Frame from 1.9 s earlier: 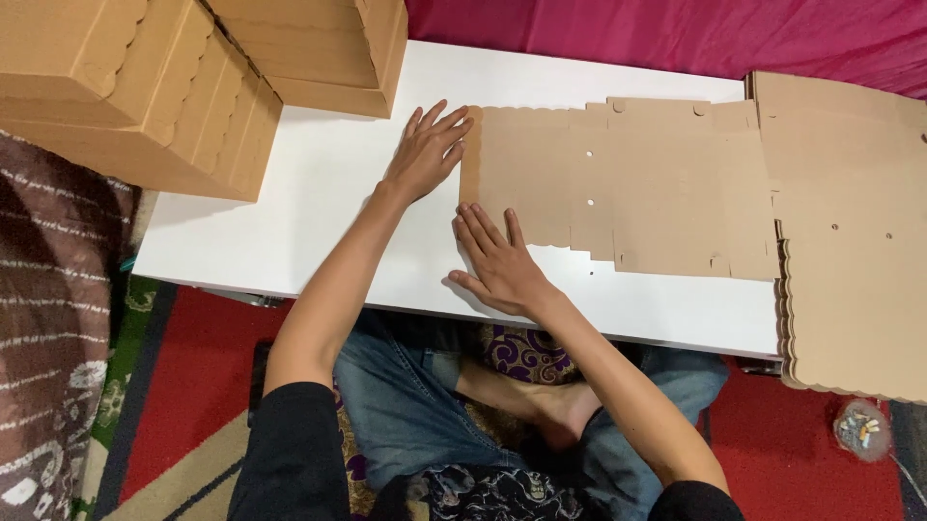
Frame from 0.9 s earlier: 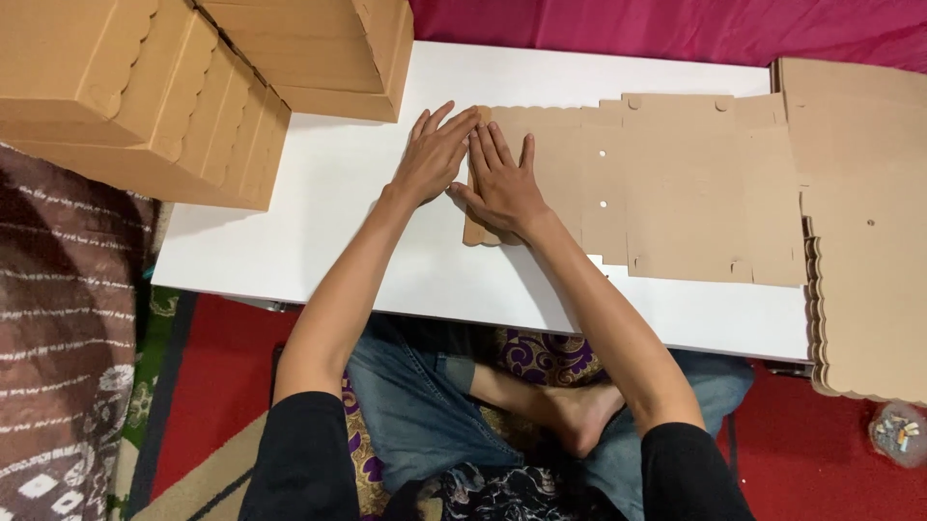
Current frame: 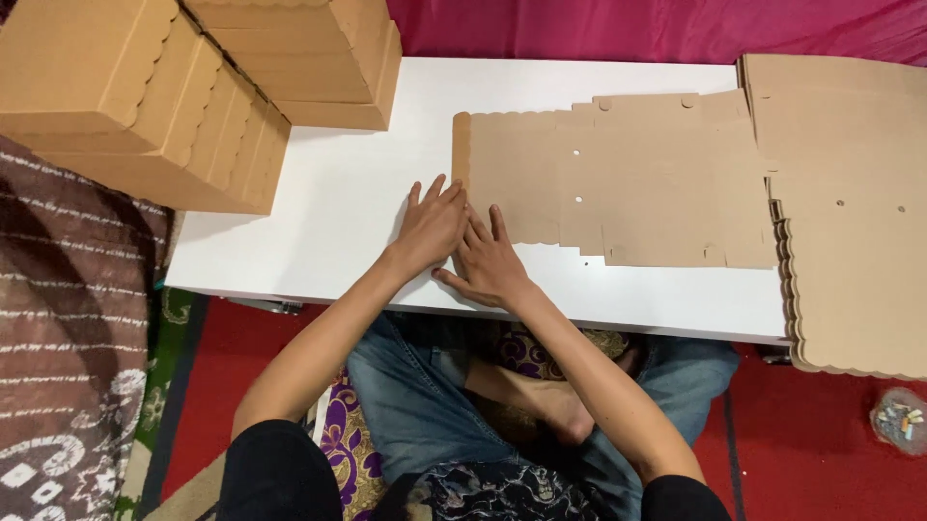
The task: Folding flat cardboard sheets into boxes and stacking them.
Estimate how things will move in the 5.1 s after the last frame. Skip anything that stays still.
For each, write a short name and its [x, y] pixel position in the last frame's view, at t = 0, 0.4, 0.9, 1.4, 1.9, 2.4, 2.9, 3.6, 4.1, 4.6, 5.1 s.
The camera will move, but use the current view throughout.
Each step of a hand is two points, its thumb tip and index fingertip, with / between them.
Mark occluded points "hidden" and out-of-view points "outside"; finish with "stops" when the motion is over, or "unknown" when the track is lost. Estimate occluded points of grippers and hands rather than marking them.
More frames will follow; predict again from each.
flat die-cut cardboard box sheet: [608, 179] [610, 179] [616, 186] [608, 189] [607, 186] [608, 185] [605, 199] [604, 201] stops
left hand: [463, 214]/[462, 194] [460, 159]/[464, 138] [453, 160]/[463, 138] [449, 155]/[460, 131] [447, 151]/[453, 142] [455, 213]/[455, 189] [454, 176]/[460, 155] [443, 163]/[453, 142] [450, 172]/[457, 147] [452, 173]/[454, 149] [439, 164]/[450, 144]
right hand: [435, 272]/[446, 220] [430, 268]/[448, 218] [437, 268]/[452, 224] [438, 214]/[450, 174] [434, 270]/[450, 219] [432, 275]/[442, 229] [432, 293]/[448, 244] [437, 198]/[450, 160] [434, 268]/[449, 215] [441, 288]/[449, 238] [437, 202]/[446, 161]

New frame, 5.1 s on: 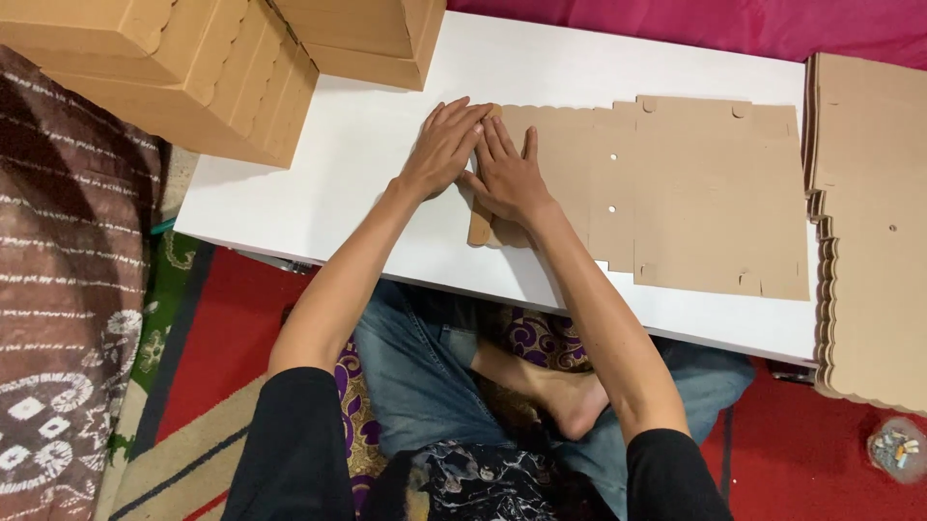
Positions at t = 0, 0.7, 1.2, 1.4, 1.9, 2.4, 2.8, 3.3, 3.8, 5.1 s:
left hand: [475, 130]/[489, 109] [488, 141]/[499, 115] [473, 221]/[493, 207] [478, 202]/[497, 187] [486, 156]/[499, 123] [476, 139]/[488, 125] [478, 141]/[492, 126] [484, 147]/[493, 122] [476, 139]/[489, 117] [479, 206]/[494, 183]
right hand: [465, 172]/[479, 128] [460, 275]/[476, 215] [461, 286]/[473, 232] [460, 286]/[473, 231] [466, 287]/[476, 230] [471, 210]/[482, 159] [465, 202]/[482, 150] [465, 303]/[473, 240] [468, 217]/[478, 168] [461, 291]/[472, 237]

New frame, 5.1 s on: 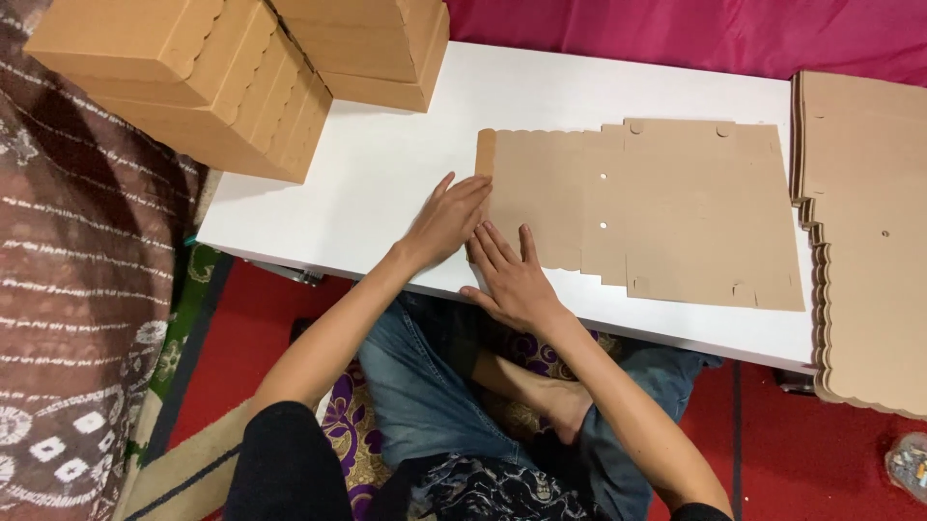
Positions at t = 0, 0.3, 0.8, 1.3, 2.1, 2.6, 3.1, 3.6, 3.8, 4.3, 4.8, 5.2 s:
left hand: [477, 209]/[491, 187] [481, 156]/[496, 136] [473, 136]/[495, 130] [476, 192]/[494, 175] [478, 142]/[491, 130] [481, 162]/[491, 137] [475, 144]/[489, 136] [478, 161]/[491, 136] [474, 215]/[497, 199] [481, 162]/[495, 139] [478, 148]/[494, 132] [478, 145]/[494, 127]
right hand: [459, 288]/[470, 238] [458, 289]/[469, 239] [457, 195]/[472, 156] [462, 281]/[472, 230] [466, 186]/[477, 148] [464, 292]/[469, 234] [474, 199]/[484, 160] [471, 281]/[474, 226] [472, 281]/[476, 228] [472, 279]/[473, 223] [475, 195]/[482, 152] [472, 273]/[474, 213]

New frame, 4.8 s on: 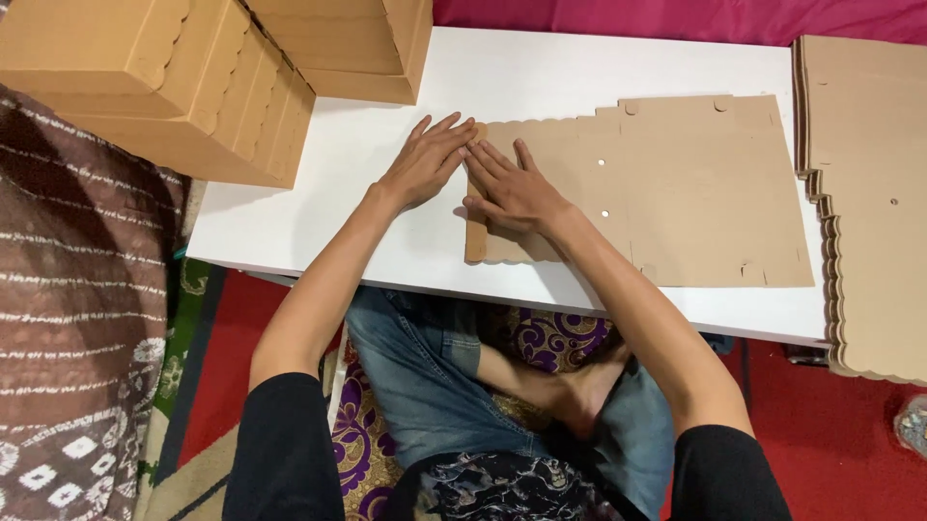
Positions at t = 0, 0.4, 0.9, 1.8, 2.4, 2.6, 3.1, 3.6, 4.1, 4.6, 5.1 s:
left hand: [461, 150]/[477, 132] [462, 147]/[477, 127] [466, 234]/[491, 222] [468, 152]/[484, 130] [471, 149]/[484, 126] [474, 186]/[491, 157] [467, 189]/[485, 177] [469, 161]/[484, 129] [462, 146]/[479, 126] [472, 168]/[486, 152] [465, 191]/[484, 182]
right hand: [461, 200]/[466, 153] [463, 281]/[462, 219] [474, 308]/[469, 247] [463, 242]/[462, 195] [469, 291]/[464, 228] [474, 304]/[468, 242] [472, 301]/[466, 239] [473, 260]/[470, 204] [467, 209]/[468, 158] [466, 303]/[463, 242] [468, 300]/[463, 241]

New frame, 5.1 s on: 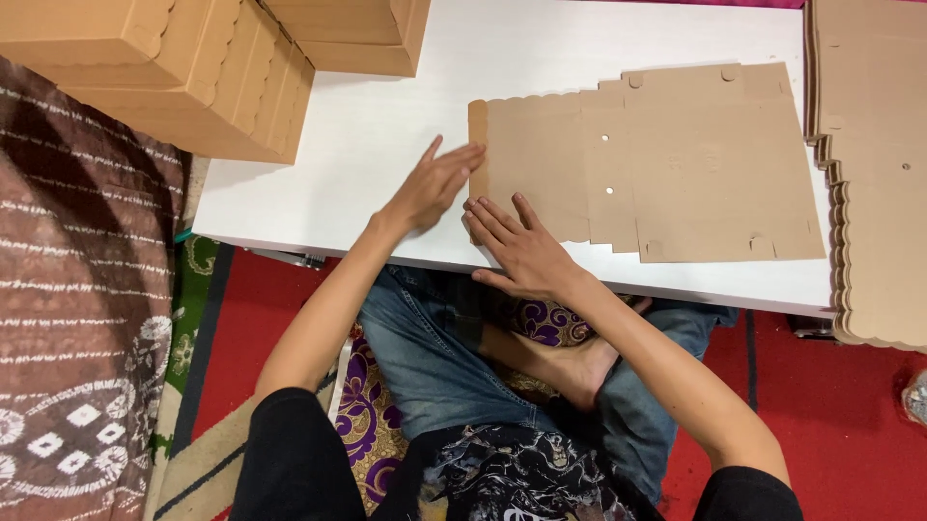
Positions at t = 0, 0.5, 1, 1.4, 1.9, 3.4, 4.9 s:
flat die-cut cardboard box sheet: [640, 165] [637, 168] [631, 174] [632, 173] [638, 170] [643, 171] [635, 216]
left hand: [468, 163]/[487, 155] [466, 137]/[484, 113] [458, 124]/[475, 108] [464, 121]/[476, 105] [460, 119]/[481, 102] [489, 208]/[486, 179] [472, 146]/[491, 133]
right hand: [472, 274]/[467, 215] [471, 244]/[468, 192] [458, 200]/[461, 145] [474, 292]/[462, 233] [467, 193]/[471, 149] [474, 288]/[466, 232] [457, 237]/[462, 179]

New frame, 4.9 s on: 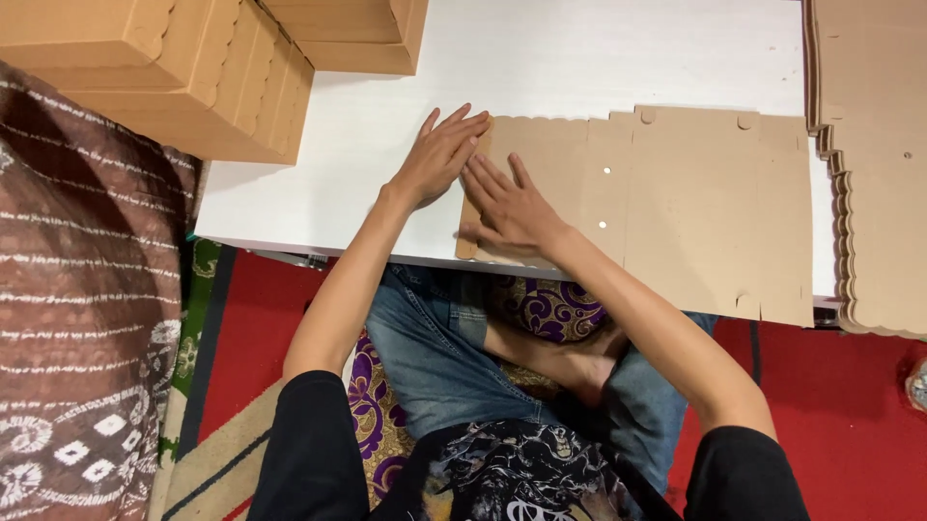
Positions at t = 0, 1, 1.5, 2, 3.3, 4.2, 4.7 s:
flat die-cut cardboard box sheet: [636, 204] [638, 171] [639, 173] [643, 169] [646, 170] [646, 170] [645, 182]
left hand: [472, 137]/[490, 124] [469, 140]/[477, 107] [470, 147]/[479, 121] [454, 199]/[478, 195] [461, 132]/[480, 98] [465, 130]/[483, 101] [468, 135]/[487, 107]
right hand: [458, 229]/[462, 171] [476, 209]/[470, 148] [482, 285]/[464, 230] [479, 289]/[465, 229] [477, 233]/[470, 168] [475, 198]/[466, 138] [493, 285]/[465, 220]

